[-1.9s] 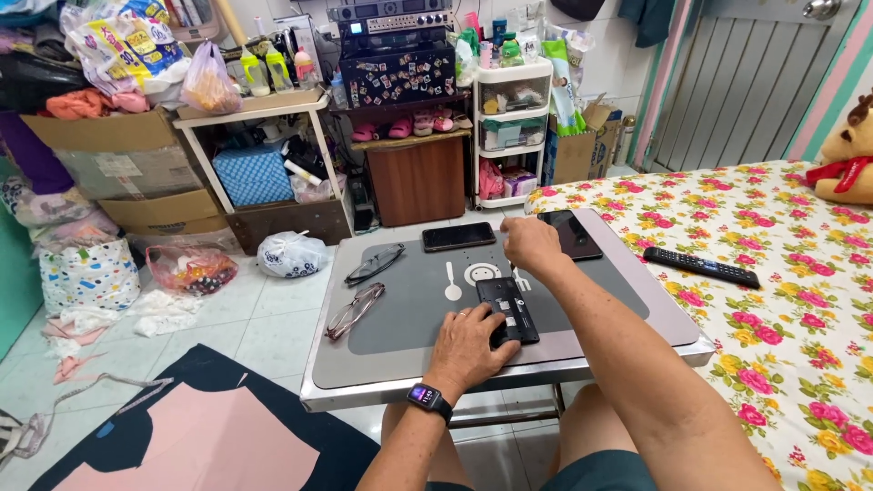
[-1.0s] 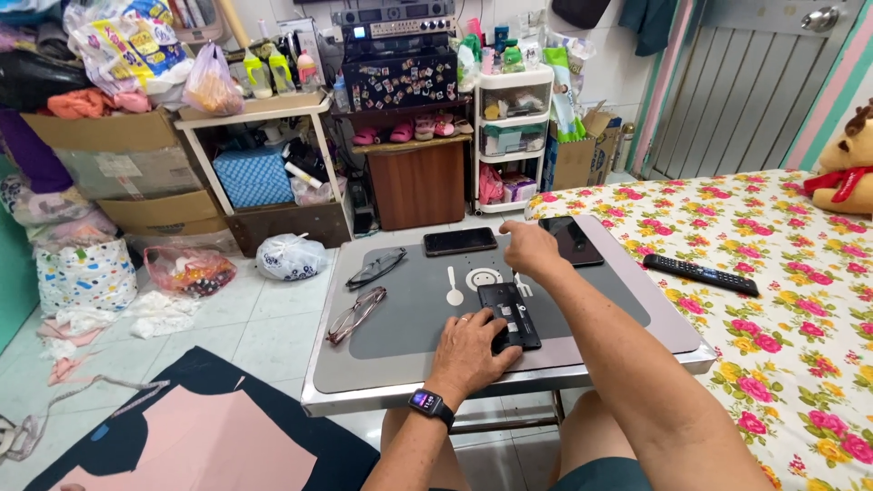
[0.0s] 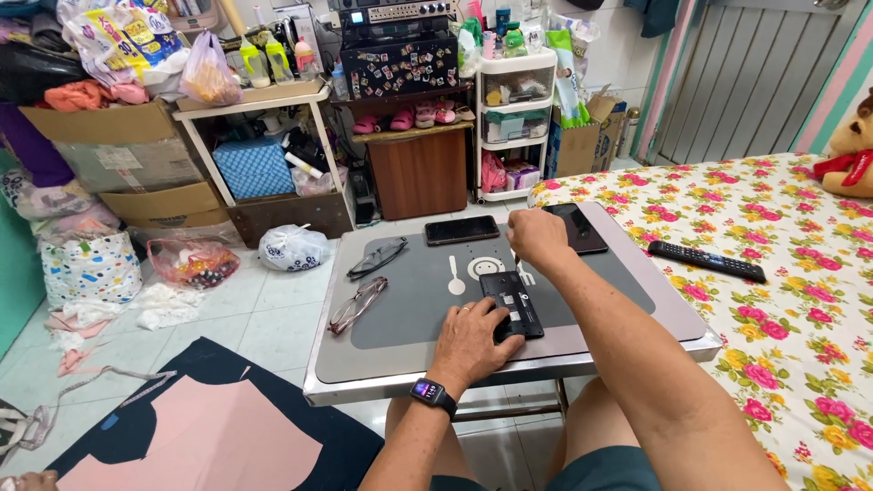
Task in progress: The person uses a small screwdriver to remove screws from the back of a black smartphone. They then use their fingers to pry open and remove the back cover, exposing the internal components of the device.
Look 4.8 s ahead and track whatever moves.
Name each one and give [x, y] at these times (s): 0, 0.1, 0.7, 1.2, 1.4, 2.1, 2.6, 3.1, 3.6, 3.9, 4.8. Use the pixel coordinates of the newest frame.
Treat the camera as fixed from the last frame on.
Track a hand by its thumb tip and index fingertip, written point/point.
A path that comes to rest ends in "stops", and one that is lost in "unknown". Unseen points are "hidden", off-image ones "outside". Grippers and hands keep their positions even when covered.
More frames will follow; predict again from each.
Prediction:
left hand: [524, 336]/[509, 314] [524, 336]/[508, 313] [525, 340]/[508, 306] [522, 335]/[506, 305] [523, 334]/[507, 304] [529, 343]/[513, 306] [540, 351]/[523, 319] stops
right hand: [513, 234]/[511, 230] [515, 230]/[510, 224] [511, 233]/[508, 228] [520, 235]/[499, 216] [514, 231]/[503, 221] [516, 234]/[507, 219] [514, 236]/[506, 218] [515, 234]/[512, 219] [514, 233]/[510, 229] stops

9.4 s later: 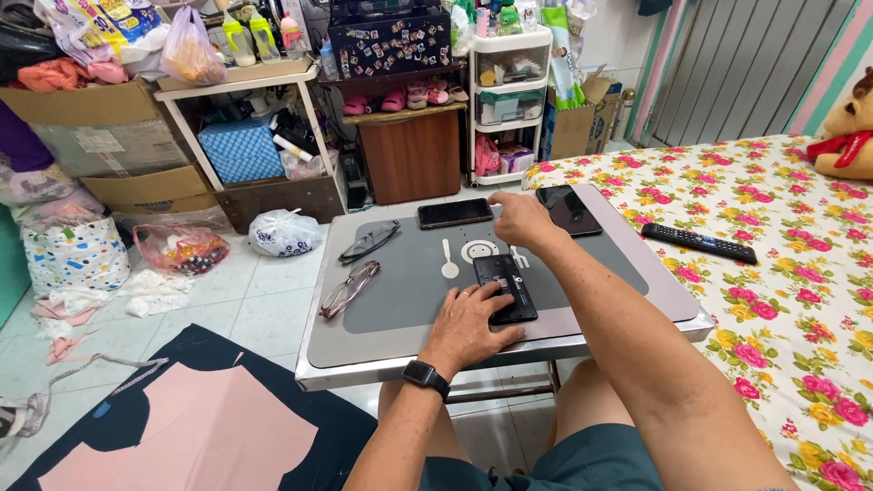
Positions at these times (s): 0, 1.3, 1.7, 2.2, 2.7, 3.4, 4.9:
small precision screwdriver: [510, 244] [509, 242] [510, 243] [508, 237] [508, 237] [512, 222] [515, 226]
left hand: [527, 329]/[514, 301] [527, 328]/[514, 299] [525, 325]/[513, 299] [514, 317]/[506, 296] [490, 304]/[479, 308] [511, 318]/[503, 276] [502, 325]/[507, 292]

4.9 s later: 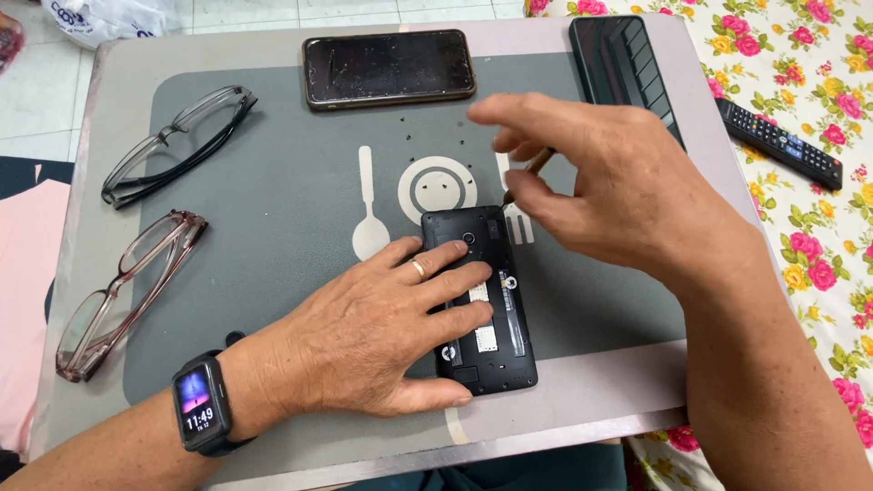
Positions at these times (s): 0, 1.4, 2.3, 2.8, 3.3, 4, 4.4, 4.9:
right hand: [528, 172]/[474, 122] [494, 158]/[475, 126] [516, 170]/[478, 140] [511, 160]/[487, 122] [540, 163]/[494, 125] [532, 158]/[483, 126] [532, 163]/[479, 131] [534, 159]/[489, 142]

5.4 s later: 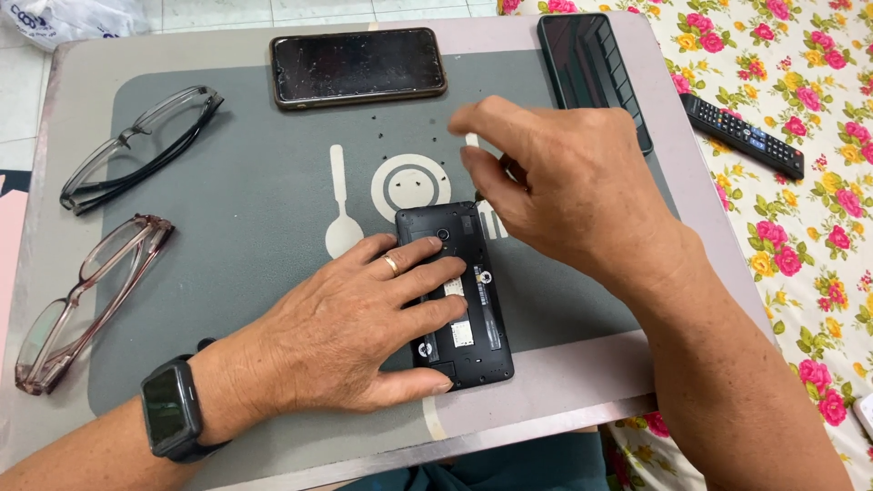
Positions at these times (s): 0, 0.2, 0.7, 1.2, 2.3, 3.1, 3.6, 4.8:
right hand: [479, 144]/[464, 132] [486, 149]/[460, 135] [496, 144]/[468, 143] [509, 158]/[452, 122] [509, 154]/[451, 119] [488, 174]/[429, 114] [490, 164]/[441, 120] [492, 164]/[439, 135]

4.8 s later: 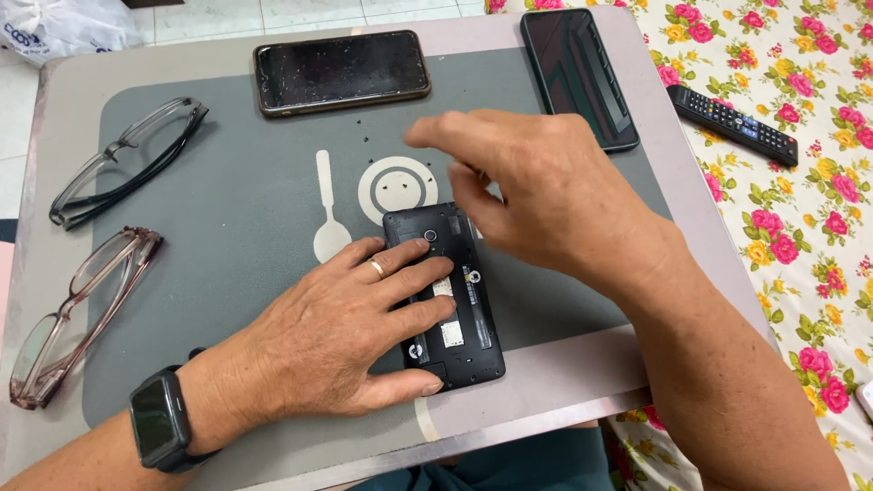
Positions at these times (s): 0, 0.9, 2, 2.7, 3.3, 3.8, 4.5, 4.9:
right hand: [472, 164]/[416, 137] [461, 144]/[436, 121] [467, 174]/[402, 122] [464, 168]/[427, 130] [452, 152]/[443, 132] [473, 162]/[425, 111] [479, 162]/[424, 124] [476, 166]/[417, 106]

